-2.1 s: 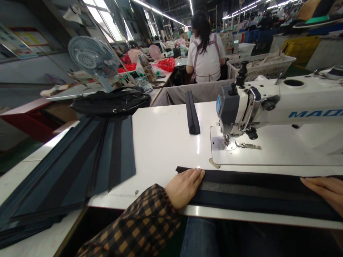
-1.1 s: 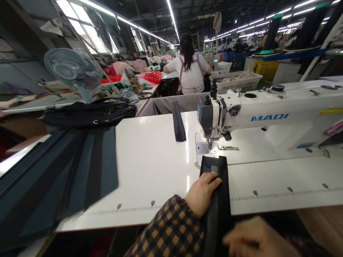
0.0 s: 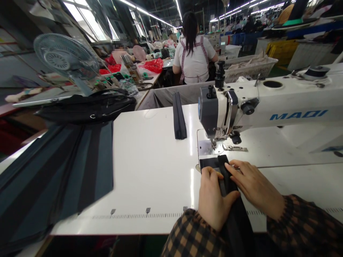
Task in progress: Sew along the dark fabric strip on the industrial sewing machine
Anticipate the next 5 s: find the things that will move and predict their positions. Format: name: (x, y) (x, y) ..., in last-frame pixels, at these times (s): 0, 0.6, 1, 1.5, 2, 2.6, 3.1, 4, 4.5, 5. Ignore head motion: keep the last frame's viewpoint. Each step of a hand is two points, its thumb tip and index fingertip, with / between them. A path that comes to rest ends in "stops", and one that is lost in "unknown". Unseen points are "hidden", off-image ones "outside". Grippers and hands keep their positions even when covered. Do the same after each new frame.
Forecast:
dark fabric strip: (235, 218) (238, 228) (239, 229) (235, 213) (228, 198) (222, 202) (225, 200) (231, 209) (232, 214) (230, 212)
left hand: (236, 195)/(226, 183) (240, 200)/(231, 195) (227, 187)/(225, 196) (222, 186)/(224, 184) (215, 183)/(214, 169) (215, 172)/(214, 171) (216, 171)/(219, 166) (214, 188)/(212, 174) (220, 179)/(218, 167) (220, 175)/(222, 166)
right hand: (234, 179)/(226, 166) (233, 180)/(227, 167) (232, 182)/(224, 167) (230, 182)/(220, 167) (230, 182)/(221, 168) (231, 182)/(220, 169) (230, 184)/(219, 169) (228, 183)/(220, 168) stops

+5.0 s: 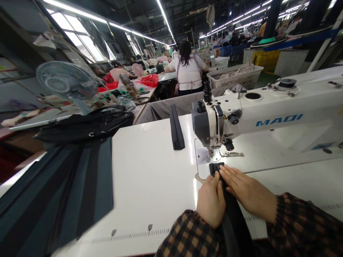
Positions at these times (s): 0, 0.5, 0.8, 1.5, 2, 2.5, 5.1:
dark fabric strip: (234, 220) (230, 204) (228, 199) (230, 202) (229, 201) (236, 226) (236, 213)
left hand: (220, 182)/(221, 173) (216, 177)/(215, 164) (216, 172)/(213, 160) (215, 173)/(215, 163) (215, 169)/(214, 159) outside/(228, 244) (224, 190)/(219, 178)
right hand: (228, 188)/(220, 173) (224, 178)/(214, 165) (221, 172)/(213, 160) (223, 174)/(215, 162) (221, 171)/(214, 162) outside/(257, 241) (267, 244)/(269, 256)

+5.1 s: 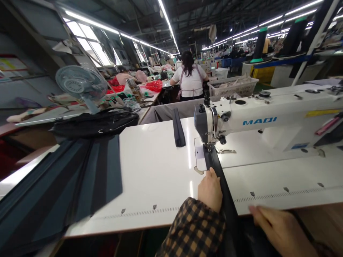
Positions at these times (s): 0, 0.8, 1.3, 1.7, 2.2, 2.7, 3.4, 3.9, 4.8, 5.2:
dark fabric strip: (226, 196) (223, 189) (217, 184) (218, 186) (218, 186) (217, 184) (223, 189) (217, 182) (215, 182) (213, 177)
left hand: (217, 178)/(213, 170) (215, 182)/(214, 169) (213, 172)/(216, 169) (213, 177)/(215, 166) (212, 177)/(216, 164) (210, 170)/(213, 158) (213, 180)/(216, 176) (211, 177)/(214, 166) (210, 176)/(215, 162) (210, 171)/(213, 158)
right hand: (248, 216)/(251, 229) (223, 183)/(214, 169) (223, 184)/(214, 175) (223, 176)/(216, 162) (222, 179)/(214, 168) (218, 172)/(212, 161) (220, 178)/(214, 166) (223, 176)/(218, 165) (220, 178)/(212, 165) (220, 176)/(211, 161)

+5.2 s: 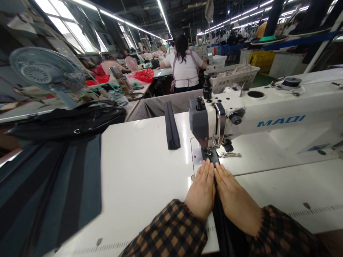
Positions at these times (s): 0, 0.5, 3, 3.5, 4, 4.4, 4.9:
dark fabric strip: (218, 196) (219, 196) (209, 200) (221, 189) (217, 180) stops
right hand: (224, 189)/(213, 170) (224, 191)/(213, 172) (225, 222)/(217, 195) unknown

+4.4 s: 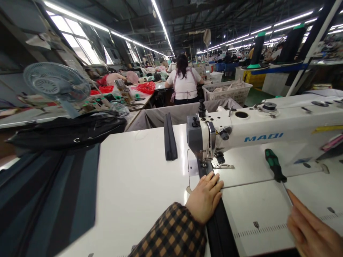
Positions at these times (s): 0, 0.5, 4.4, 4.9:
left hand: (221, 194)/(226, 182) (221, 194)/(225, 182) (222, 202)/(226, 187) (221, 201)/(225, 187)

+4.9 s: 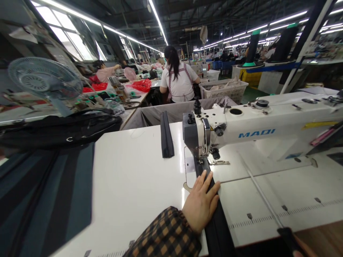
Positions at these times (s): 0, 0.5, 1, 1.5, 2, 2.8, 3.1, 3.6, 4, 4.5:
dark fabric strip: (212, 191) (211, 191) (210, 192) (210, 190) (213, 195) (210, 196) (209, 191) (209, 188) (208, 181) (205, 167)
long screwdriver with green and black handle: hidden (303, 177) (291, 162) (288, 164) (286, 166) stops
left hand: (217, 197)/(220, 183) (216, 197)/(220, 183) (216, 197)/(220, 184) (215, 199)/(218, 182) (211, 216)/(208, 191) (207, 195)/(209, 187) (204, 194)/(205, 176) (208, 194)/(208, 176) (208, 187)/(207, 172) (205, 188)/(207, 171)

